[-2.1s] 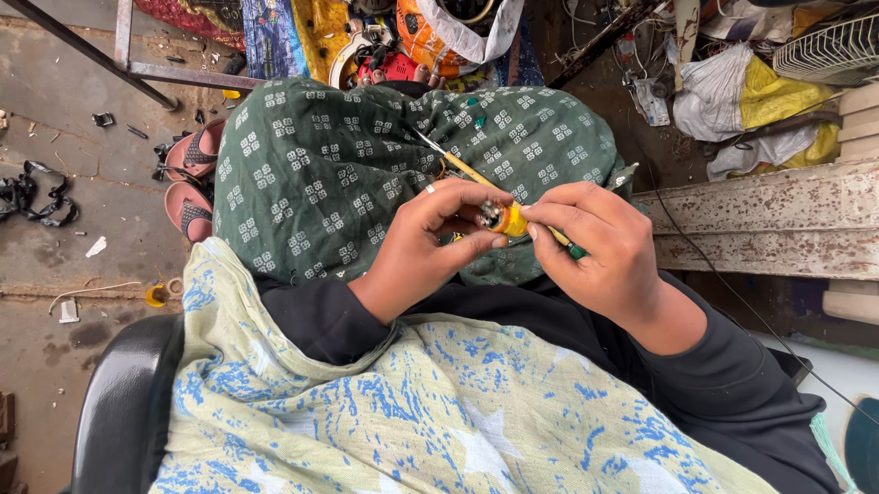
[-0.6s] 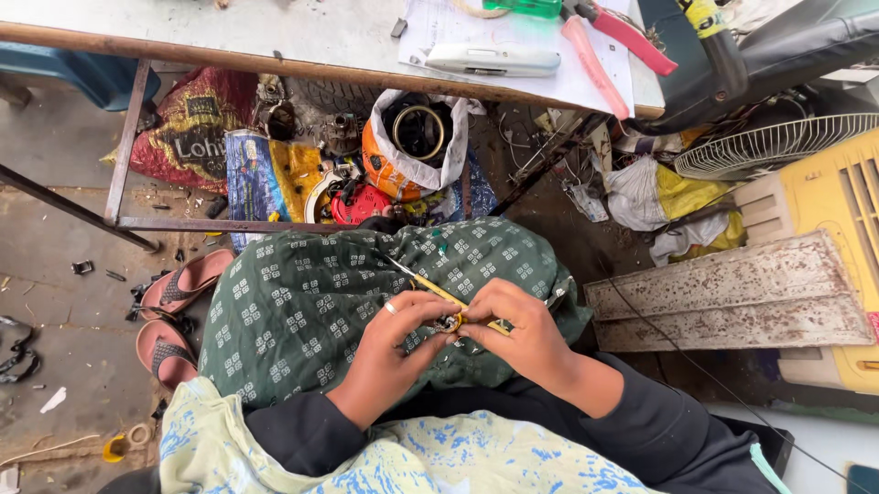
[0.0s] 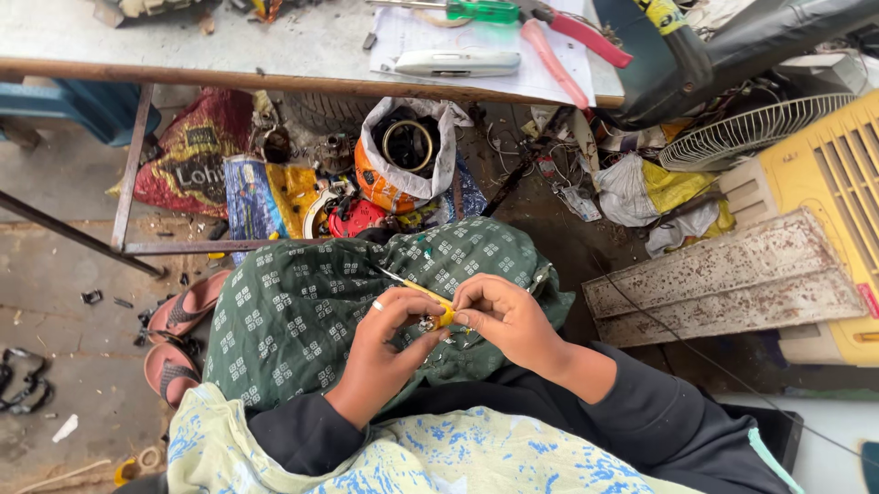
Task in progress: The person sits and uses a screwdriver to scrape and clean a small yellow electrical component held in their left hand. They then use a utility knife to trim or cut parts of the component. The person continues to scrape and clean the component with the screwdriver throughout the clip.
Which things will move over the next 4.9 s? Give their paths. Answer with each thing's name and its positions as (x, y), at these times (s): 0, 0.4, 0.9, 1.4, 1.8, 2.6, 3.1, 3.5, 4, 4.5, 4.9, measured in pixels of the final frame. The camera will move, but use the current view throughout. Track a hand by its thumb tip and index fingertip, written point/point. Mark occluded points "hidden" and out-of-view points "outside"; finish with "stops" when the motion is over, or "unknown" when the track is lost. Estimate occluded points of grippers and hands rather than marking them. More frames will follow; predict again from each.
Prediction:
small yellow electrical component: (441, 317) (438, 312) (444, 321) (440, 321) (432, 310) (406, 289) (432, 315) (439, 318) (434, 319) (441, 328) (439, 327)
left hand: (444, 336)/(440, 312) (438, 332)/(435, 308) (442, 343)/(448, 317) (438, 339)/(437, 313) (428, 324)/(429, 295) (407, 305)/(408, 264) (433, 332)/(438, 282) (440, 339)/(444, 300) (421, 323)/(441, 299) (441, 349)/(444, 321) (443, 356)/(465, 333)
right hand: (462, 316)/(461, 312) (456, 313)/(453, 304) (453, 333)/(451, 324) (454, 324)/(450, 332) (455, 325)/(461, 330) (474, 319)/(461, 316) (461, 334)/(462, 316) (464, 335)/(463, 327) (483, 332)/(483, 327) (461, 325)/(453, 311) (463, 326)/(457, 321)

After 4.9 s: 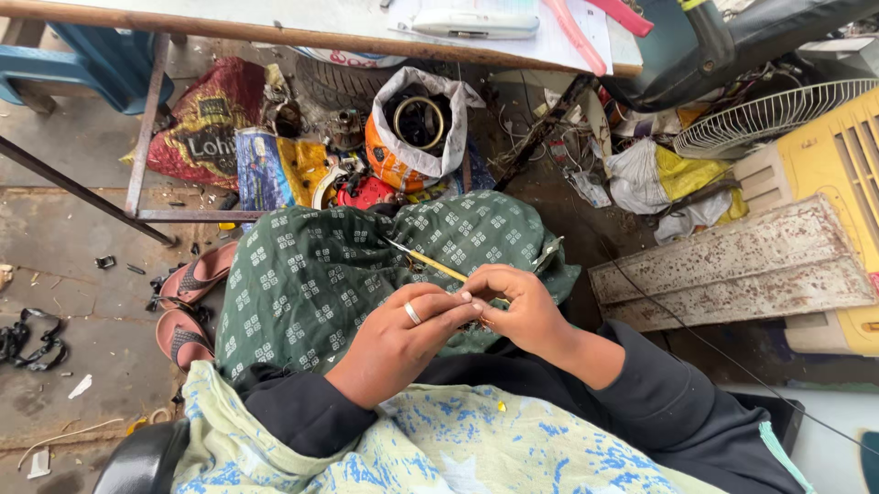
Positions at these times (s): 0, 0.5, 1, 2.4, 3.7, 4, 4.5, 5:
small yellow electrical component: (449, 303) (447, 301) (450, 303) (406, 280) (356, 236) (338, 212) (316, 193) (301, 210)
short green-handled screwdriver: outside outside outside outside (495, 119) (424, 223) (378, 279) (370, 278)
left hand: (453, 332)/(476, 308) (455, 323)/(452, 285) (453, 319)/(460, 286) (403, 272)/(413, 262) (334, 223)/(356, 212) (309, 202)/(338, 184) (264, 178)/(329, 136) (242, 196)/(318, 154)
right hand: (472, 305)/(465, 299) (472, 301)/(461, 291) (468, 302)/(459, 290) (492, 35)/(493, 15) (482, 71)/(492, 36) (423, 227)/(401, 196) (371, 306)/(350, 226) (367, 307)/(349, 229)

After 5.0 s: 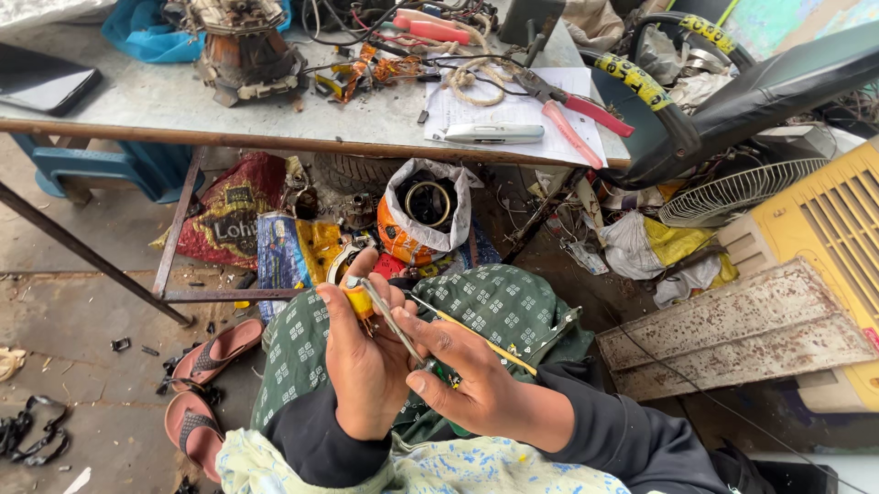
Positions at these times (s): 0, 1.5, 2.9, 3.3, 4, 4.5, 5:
small yellow electrical component: (358, 298) (343, 299) (372, 326) (289, 296) (386, 251) (372, 110) (406, 105)
short green-handled screwdriver: (416, 354) (406, 358) (431, 331) (451, 289) (497, 94) stops
gray utility knife: (493, 133) (493, 133) (493, 133) (493, 133) (486, 127) (492, 124) (458, 154)
left hand: (316, 289)/(371, 251) (294, 292)/(354, 265) (410, 319)/(401, 310) (310, 287)/(301, 262) (383, 268)/(376, 225) (374, 112)/(368, 74) (412, 107)/(415, 77)
right hand: (415, 380)/(402, 314) (407, 380)/(396, 321) (441, 343)/(425, 342) (436, 295)/(432, 260) (455, 154)/(456, 120) (480, 138)/(470, 108) (453, 166)/(461, 135)

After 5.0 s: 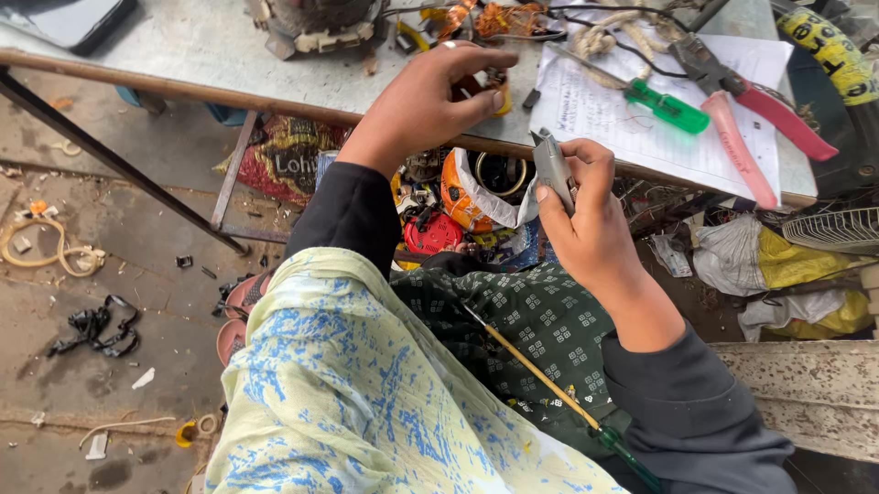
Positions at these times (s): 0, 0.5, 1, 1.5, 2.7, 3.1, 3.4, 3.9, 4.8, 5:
small yellow electrical component: (496, 93) (506, 109) (513, 111) (513, 112) (495, 111) (494, 118) (490, 116) (494, 114) (485, 112) (483, 116)
gray utility knife: (552, 174) (528, 181) (524, 181) (518, 181) (522, 173) (510, 177) (509, 187) (513, 190) (507, 217) (494, 208)
left hand: (503, 98)/(516, 55) (510, 125)/(516, 93) (516, 126)/(504, 96) (514, 123)/(502, 95) (505, 112)/(490, 98) (504, 112)/(484, 96) (500, 110)/(480, 96) (502, 112)/(481, 97) (497, 109)/(476, 95) (495, 105)/(476, 92)
right hand: (542, 188)/(563, 150) (524, 197)/(540, 144) (516, 196)/(530, 144) (509, 192)/(518, 142) (507, 192)/(528, 137) (497, 188)/(511, 137) (498, 197)/(509, 141) (496, 189)/(518, 138) (487, 209)/(482, 159) (476, 221)/(486, 168)

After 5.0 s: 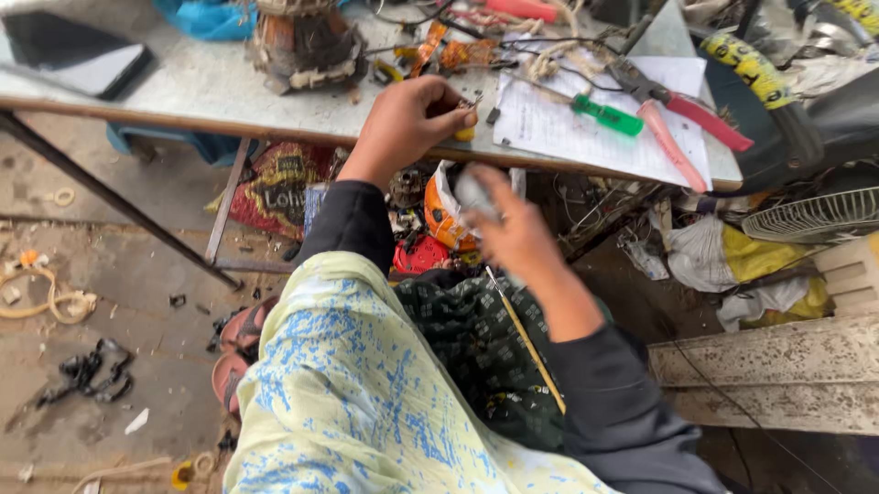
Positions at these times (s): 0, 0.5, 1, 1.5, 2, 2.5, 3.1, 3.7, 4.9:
small yellow electrical component: (464, 123) (470, 122) (469, 124) (467, 116) (470, 126) (472, 112) (451, 101) (518, 325) (521, 358)
gray utility knife: (479, 203) (499, 164) (496, 180) (495, 163) (500, 157) (519, 136) (561, 124) stops
left hand: (473, 113)/(456, 104) (479, 118)/(462, 107) (480, 113)/(464, 105) (476, 112)/(461, 107) (479, 118)/(461, 111) (479, 104)/(463, 95) (445, 116)/(441, 89) (506, 335)/(496, 304) (517, 379)/(516, 335)
right hand: (465, 216)/(470, 169) (486, 180)/(497, 130) (483, 186)/(491, 136) (481, 174)/(492, 129) (486, 166)/(502, 118) (508, 152)/(526, 105) (519, 140)/(528, 113) (554, 324)/(549, 312) (558, 352)/(552, 350)

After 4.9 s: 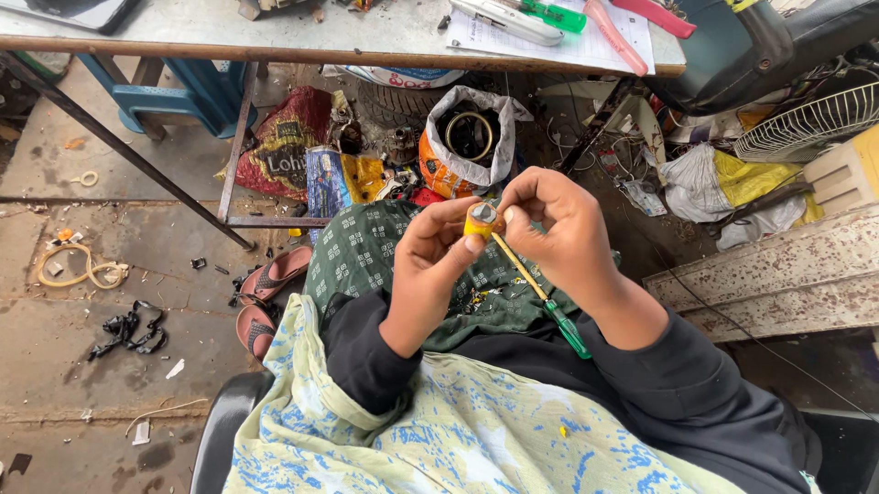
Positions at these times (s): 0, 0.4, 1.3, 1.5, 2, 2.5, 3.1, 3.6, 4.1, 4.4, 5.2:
small yellow electrical component: (479, 222) (465, 212) (496, 259) (482, 244) (489, 242) (500, 251) (509, 258) (493, 243) (508, 259) (513, 259) (505, 251)
left hand: (476, 240)/(475, 205) (452, 227)/(465, 194) (493, 276)/(495, 250) (483, 257)/(482, 224) (495, 261)/(496, 224) (502, 271)/(490, 232) (500, 272)/(494, 242) (496, 268)/(478, 239) (512, 285)/(501, 262) (511, 289)/(508, 263) (513, 276)/(494, 245)
right hand: (512, 213)/(506, 210) (507, 207)/(497, 196) (529, 229)/(530, 223) (547, 233)/(543, 223) (542, 237)/(532, 231) (523, 252)/(518, 238) (522, 256)/(527, 247) (544, 233)/(543, 232) (530, 254)/(529, 242) (532, 251)/(531, 244) (532, 249)/(527, 235)

